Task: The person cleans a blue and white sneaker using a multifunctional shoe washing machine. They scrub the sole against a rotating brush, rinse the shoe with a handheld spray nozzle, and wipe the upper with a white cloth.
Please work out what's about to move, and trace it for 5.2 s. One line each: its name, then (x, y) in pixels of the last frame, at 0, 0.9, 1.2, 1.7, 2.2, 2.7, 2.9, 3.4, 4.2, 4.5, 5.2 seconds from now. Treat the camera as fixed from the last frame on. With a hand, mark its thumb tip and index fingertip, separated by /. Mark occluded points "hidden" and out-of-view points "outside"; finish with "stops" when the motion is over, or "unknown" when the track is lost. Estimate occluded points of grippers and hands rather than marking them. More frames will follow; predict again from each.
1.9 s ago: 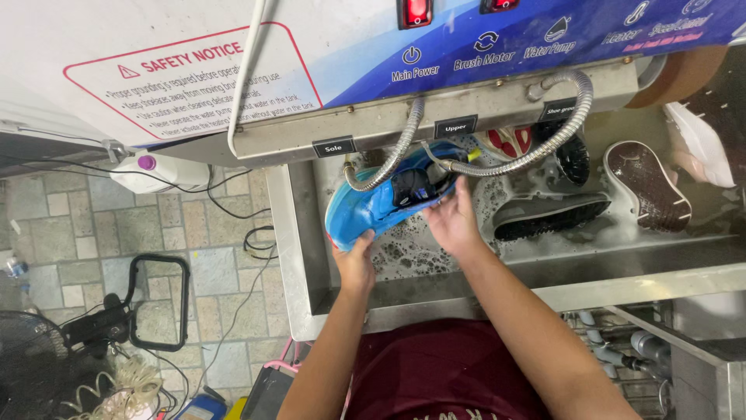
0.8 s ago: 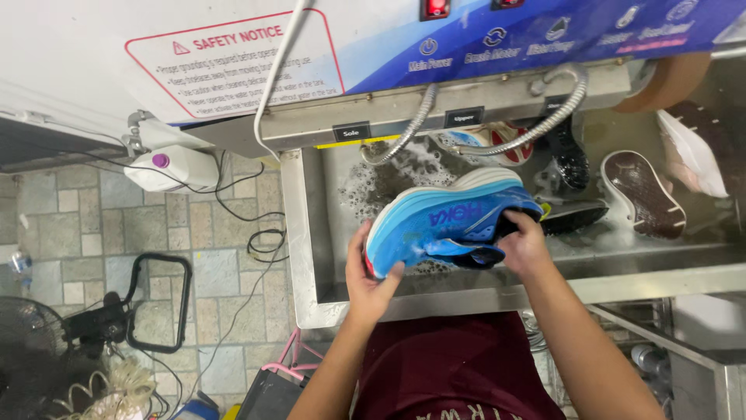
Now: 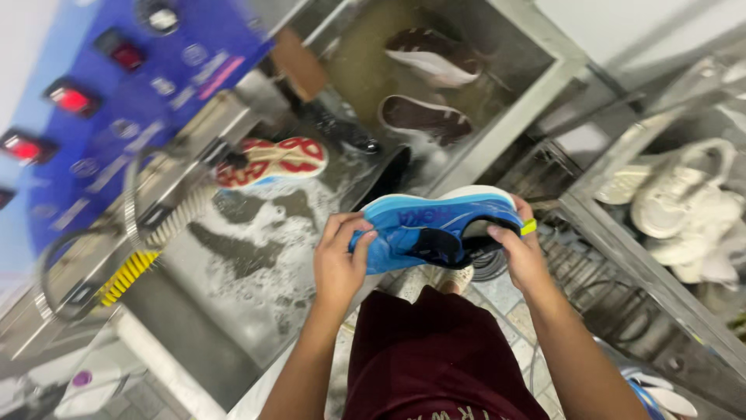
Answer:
blue sneaker with red and cream sole: (441, 231) outside outside hidden hidden hidden hidden hidden hidden hidden hidden
blue sneaker with red and cream sole: (270, 163) (270, 163) (270, 163) (270, 163) (270, 163) (284, 187) (278, 207) (230, 327) (188, 334) (192, 326) (197, 326)
left hand: (372, 232)/(367, 226) (503, 213)/(506, 205) (413, 208)/(414, 201) (304, 269)/(296, 264) (291, 307)/(279, 303) (317, 360)/(308, 357) (307, 362)/(299, 358) (214, 335)/(227, 314) (161, 291)/(187, 269) (172, 280)/(185, 264) (176, 279)/(185, 261)
right hand: (494, 229)/(503, 197) outside (660, 262)/(709, 272) (384, 161)/(380, 139) (315, 183)/(297, 148) (299, 194)/(301, 160) (287, 192)/(293, 193) (292, 318)/(273, 266) (219, 335)/(220, 326) (205, 328)/(211, 319) (217, 341)/(221, 316)

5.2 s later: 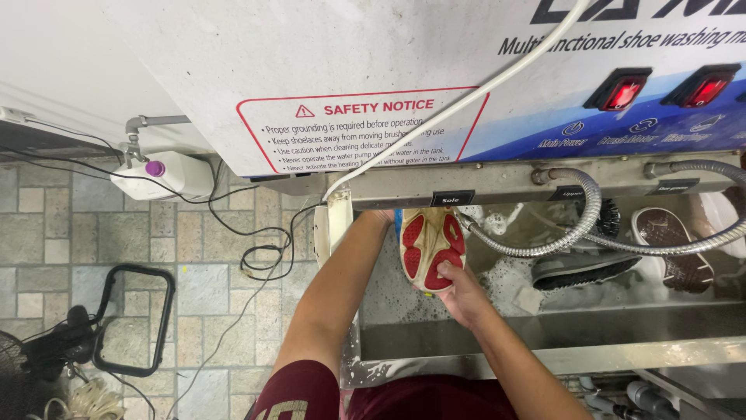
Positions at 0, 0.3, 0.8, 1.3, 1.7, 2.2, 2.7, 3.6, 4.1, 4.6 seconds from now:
blue sneaker with red and cream sole: (430, 237) (434, 242) (447, 258) (465, 272) (458, 256) (454, 236) (458, 229) (481, 259) (472, 256) (456, 247)
left hand: (387, 165)/(408, 158) (393, 167)/(411, 163) (405, 174)/(434, 180) (408, 198)/(442, 202) (384, 206)/(415, 193) (380, 176)/(417, 174) (387, 172)/(419, 171) (402, 194)/(434, 191) (394, 194)/(421, 188) (404, 176)/(429, 174)
right hand: (441, 267)/(434, 241) (444, 280)/(439, 252) (461, 307)/(457, 270) (490, 337)/(480, 284) (495, 304)/(484, 266) (479, 264)/(472, 235) (482, 252)/(473, 240) (510, 310)/(508, 259) (502, 297)/(498, 256) (471, 283)/(459, 262)

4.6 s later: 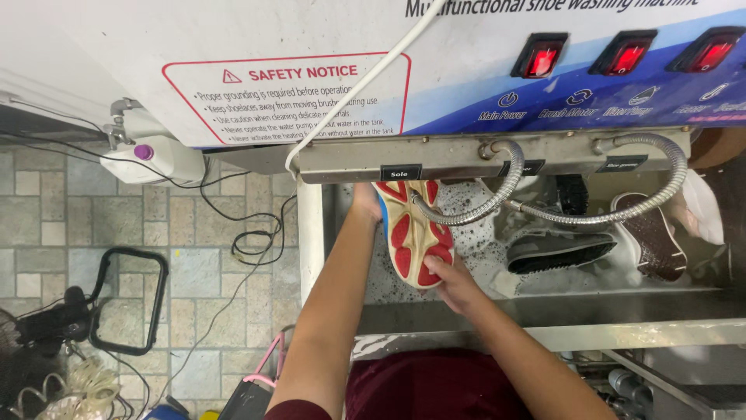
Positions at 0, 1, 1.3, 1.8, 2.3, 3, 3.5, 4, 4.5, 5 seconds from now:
blue sneaker with red and cream sole: (414, 224) (432, 245) (424, 238) (411, 214) (404, 202) (379, 202) (421, 206) (430, 216) (422, 201) (381, 197)
left hand: (370, 158)/(396, 155) (402, 243)/(389, 208) (373, 225)/(364, 209) (351, 204)/(364, 196) (339, 191)/(350, 182) (306, 192)/(321, 181) (346, 199)/(362, 188) (352, 196)/(372, 191) (345, 170)/(362, 174) (294, 189)/(308, 179)
right hand: (429, 260)/(423, 241) (480, 262)/(472, 235) (497, 243)/(475, 226) (474, 207)/(447, 204) (467, 183)/(447, 182) (442, 182)/(420, 184) (483, 190)/(459, 185) (499, 220)/(479, 207) (488, 194)/(463, 191) (451, 172)/(433, 175)

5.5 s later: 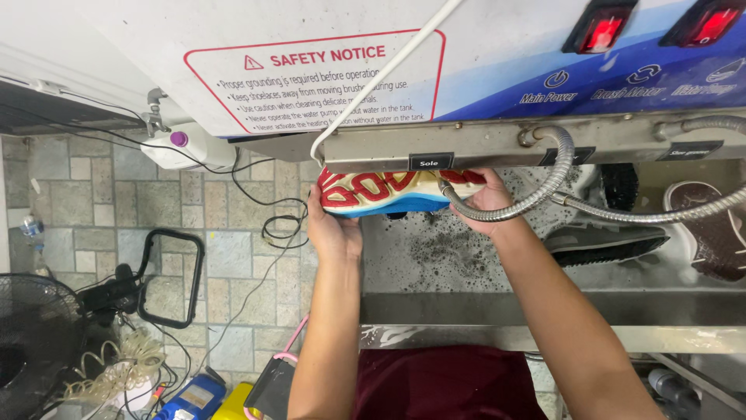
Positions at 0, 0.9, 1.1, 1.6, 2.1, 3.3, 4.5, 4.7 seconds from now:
blue sneaker with red and cream sole: (396, 190) (405, 198) (412, 205) (423, 180) (439, 231) (391, 221) (357, 197) (353, 193)
left hand: (312, 189)/(327, 176) (317, 210)/(332, 191) (325, 219)/(344, 202) (347, 172)/(360, 163) (377, 176)/(407, 165) (364, 290)/(334, 222) (323, 241)/(312, 174) (326, 238)/(311, 174)
right hand: (473, 160)/(456, 167) (479, 170)/(459, 170) (489, 185)/(463, 174) (502, 153)/(480, 159) (483, 288)/(481, 236) (455, 186)/(426, 173) (423, 177)/(411, 165) (417, 164)/(406, 154)

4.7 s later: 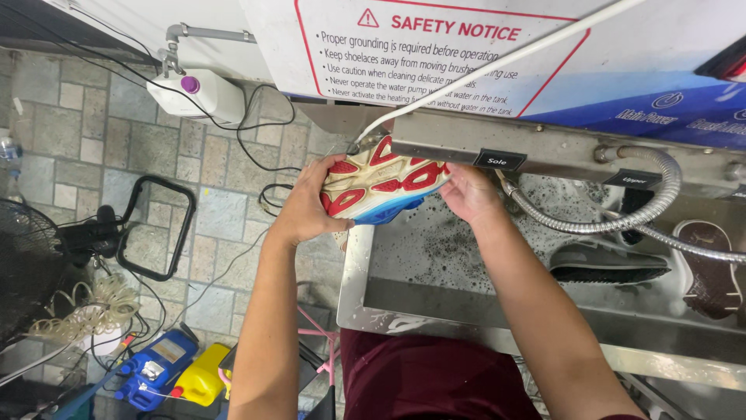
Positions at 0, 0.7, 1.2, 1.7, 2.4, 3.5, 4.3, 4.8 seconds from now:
blue sneaker with red and cream sole: (382, 183) (402, 195) (416, 183) (416, 184) (399, 179) (456, 225) (434, 192) (409, 179)
left hand: (351, 226)/(344, 157) (354, 236)/(339, 164) (370, 217)/(350, 147) (370, 213)/(352, 146) (379, 213)/(338, 152) (422, 266)/(395, 201) (418, 216)/(362, 156) (410, 192)/(358, 155)
right hand: (450, 162)/(439, 150) (455, 202)/(451, 174) (484, 188)/(476, 165) (484, 192)/(475, 170) (473, 167)/(462, 155) (526, 220)/(516, 193) (511, 175)/(493, 164) (472, 146)/(449, 143)

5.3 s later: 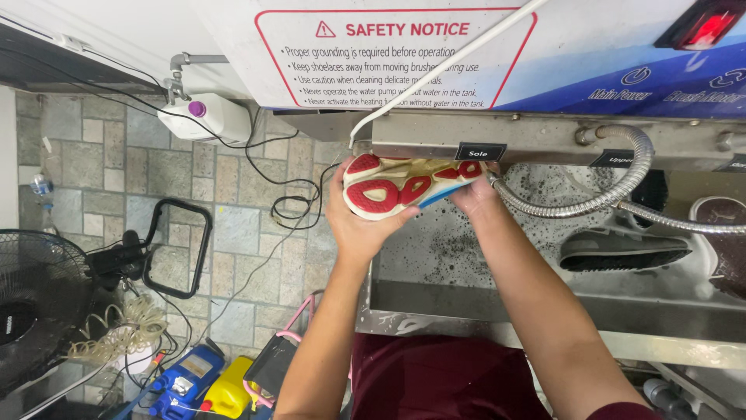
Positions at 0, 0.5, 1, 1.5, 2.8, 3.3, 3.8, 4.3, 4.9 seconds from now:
blue sneaker with red and cream sole: (410, 183) (405, 181) (400, 176) (389, 167) (379, 176) (408, 221) (474, 248) (454, 242) (409, 219)
left hand: (416, 210)/(353, 160) (408, 205)/(348, 160) (407, 193)/(347, 153) (400, 193)/(337, 149) (388, 191)/(326, 156) (413, 287)/(345, 244) (460, 277)/(436, 255) (407, 186)/(419, 182) (367, 142)/(392, 137)
right hand: (474, 138)/(451, 138) (469, 135)/(443, 135) (470, 133)/(441, 132) (463, 123)/(429, 123) (461, 118)/(432, 119) (469, 187)/(436, 176) (500, 243)/(482, 215) (482, 264)/(470, 226) (423, 233)/(424, 201)

